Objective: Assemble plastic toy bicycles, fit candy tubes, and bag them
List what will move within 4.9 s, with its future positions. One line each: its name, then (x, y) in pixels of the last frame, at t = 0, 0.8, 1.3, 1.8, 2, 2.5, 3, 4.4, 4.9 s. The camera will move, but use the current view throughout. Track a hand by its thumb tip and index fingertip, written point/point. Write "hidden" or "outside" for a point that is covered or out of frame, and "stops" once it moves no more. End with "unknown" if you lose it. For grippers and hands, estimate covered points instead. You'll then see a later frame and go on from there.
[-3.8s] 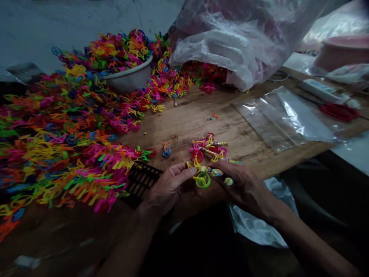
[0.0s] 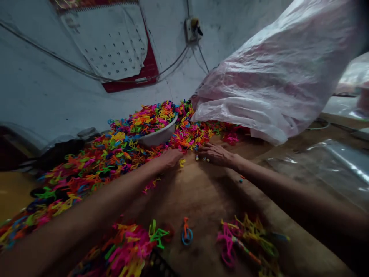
green toy bicycle with red and lime wheels: (157, 233) (157, 233) (157, 233) hidden hidden hidden outside outside outside
pair of candy tubes: (205, 159) (232, 153) outside hidden outside (184, 243) outside hidden hidden
single candy tube: hidden hidden (357, 198) outside outside hidden hidden outside outside
small yellow bicycle part: (182, 163) (217, 191) hidden hidden hidden hidden hidden hidden hidden
left hand: (182, 164)/(181, 160) (215, 199)/(215, 185) unknown
right hand: (207, 159)/(199, 158) (232, 155)/(225, 148) outside/(351, 206) outside outside (191, 253)/(189, 242) outside unknown

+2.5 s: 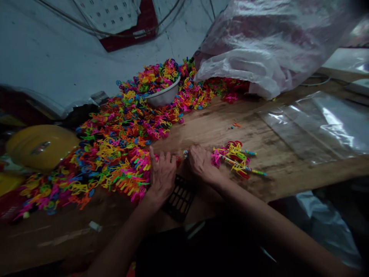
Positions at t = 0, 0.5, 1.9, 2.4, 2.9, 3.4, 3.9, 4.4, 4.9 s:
green toy bicycle with red and lime wheels: hidden (235, 201) (248, 224) (250, 218) (228, 208) (205, 207) (187, 172) (188, 169) (188, 168)
pair of candy tubes: (186, 154) (327, 235) (285, 234) (280, 243) (259, 221) (231, 226) (210, 193) (222, 172) (211, 166)
single candy tube: hidden hidden (257, 223) (254, 220) (233, 211) (211, 201) (187, 191) (188, 178) (190, 181)
left hand: (172, 163)/(175, 160) (233, 194)/(238, 195) (261, 230)/(258, 227) (263, 224)/(255, 222) (236, 227)/(236, 215) (180, 189)/(185, 170) (179, 193)/(177, 179) (188, 173)/(187, 168) (187, 172)/(186, 166)
right hand: (191, 158)/(189, 157) (327, 241)/(324, 240) (266, 231)/(257, 227) (273, 233)/(258, 223) (246, 226)/(240, 228) (215, 225)/(209, 225) (187, 192)/(190, 202) (208, 173)/(213, 180) (204, 162)/(202, 157)

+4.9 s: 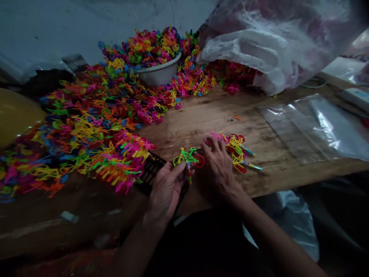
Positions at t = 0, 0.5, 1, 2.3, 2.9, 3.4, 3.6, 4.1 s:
green toy bicycle with red and lime wheels: (189, 158) (197, 181) (164, 154) (154, 158) stops
yellow toy bicycle with pink and red wheels: (238, 162) (238, 162) (238, 162) (238, 162) (219, 171) (186, 172) (172, 181) (155, 187)
pair of candy tubes: (211, 158) (201, 152) stops
left hand: (187, 163)/(186, 157) (167, 187)/(168, 165) (143, 148)/(150, 142) (158, 148)/(163, 147) (160, 147)/(164, 148) (157, 149)/(163, 149) stops
right hand: (204, 154)/(201, 149) (182, 196)/(182, 196) (161, 163)/(155, 164) (162, 166)/(161, 163) (231, 180)/(229, 179) (179, 186)/(180, 191) (166, 190)/(167, 191) (155, 189)/(154, 195)

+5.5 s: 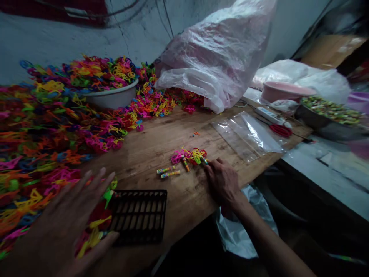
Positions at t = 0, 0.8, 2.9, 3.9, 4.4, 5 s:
yellow toy bicycle with lime and red wheels: (198, 156) (152, 187) hidden hidden hidden hidden
yellow toy bicycle with two red wheels: (187, 155) (187, 155) (193, 155) (198, 145) (181, 170) (125, 230)
pink toy bicycle: (177, 157) (177, 157) (177, 157) (199, 124) (176, 140) (176, 140)
right hand: (209, 166)/(210, 170) (138, 212)/(142, 206) (199, 162)/(196, 160) (197, 157)/(200, 164) (179, 178)/(181, 179) (134, 235)/(125, 234)

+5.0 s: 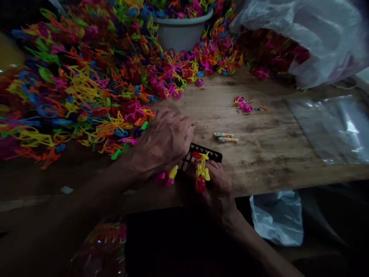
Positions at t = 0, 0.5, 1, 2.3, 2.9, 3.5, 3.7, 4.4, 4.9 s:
yellow toy bicycle with two red wheels: (201, 169) (189, 167) (188, 146) hidden (187, 169) (187, 169) (187, 169) hidden hidden
pink toy bicycle: (243, 105) (243, 105) (243, 105) (243, 100) (231, 138) (196, 147) (191, 143) hidden hidden
pair of candy tubes: (225, 138) (225, 138) (225, 138) (225, 138) (225, 138) (225, 138) (225, 138) (221, 134) (213, 130)
left hand: (191, 130)/(193, 128) (191, 128)/(196, 125) (203, 154)/(203, 117) (185, 146)/(207, 116) (196, 133)/(199, 119) (190, 134)/(196, 123) (193, 129)/(196, 120) (200, 134)/(204, 133) (250, 159)/(241, 132)
right hand: (198, 176)/(191, 172) (188, 175)/(186, 180) (186, 174)/(181, 176) (256, 96)/(250, 97) (229, 152)/(226, 151) (198, 148)/(194, 152) (195, 146)/(190, 150) (219, 147)/(212, 140) (226, 137)/(219, 129)

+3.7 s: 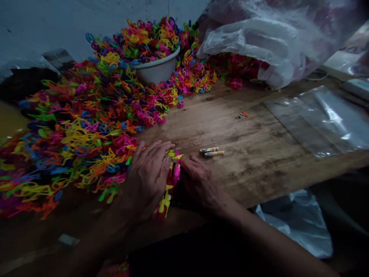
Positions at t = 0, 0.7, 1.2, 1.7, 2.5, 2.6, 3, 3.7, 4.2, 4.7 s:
pink toy bicycle: (176, 168) hidden hidden (199, 182) stops
pair of candy tubes: (212, 152) (207, 150) (203, 145) (218, 135) (224, 130) (229, 130) (235, 122) (218, 121) (235, 134) (229, 132)
tangle of orange and yellow toy bicycles: hidden hidden hidden hidden (179, 99) (196, 113) (217, 95) stops
yellow toy bicycle with blue and lime wheels: hidden hidden hidden hidden hidden hidden (203, 133) (206, 124) (207, 124) (210, 127)
left hand: (169, 158)/(175, 147) (181, 159)/(186, 156) (225, 178)/(215, 151) (130, 131)/(133, 126) (174, 98)/(179, 104) (194, 107)/(196, 107) (191, 113)/(193, 105) (218, 120)/(214, 125) (218, 120)/(219, 122) (223, 116)/(222, 119)
right hand: (180, 170)/(177, 174) (203, 167)/(196, 161) (213, 152)/(204, 145) (220, 138)/(216, 130) (228, 132)/(223, 130) (232, 129)/(227, 130) (237, 120)/(233, 123) (220, 126)/(216, 118) (240, 136)/(234, 129) (237, 124)/(227, 122)

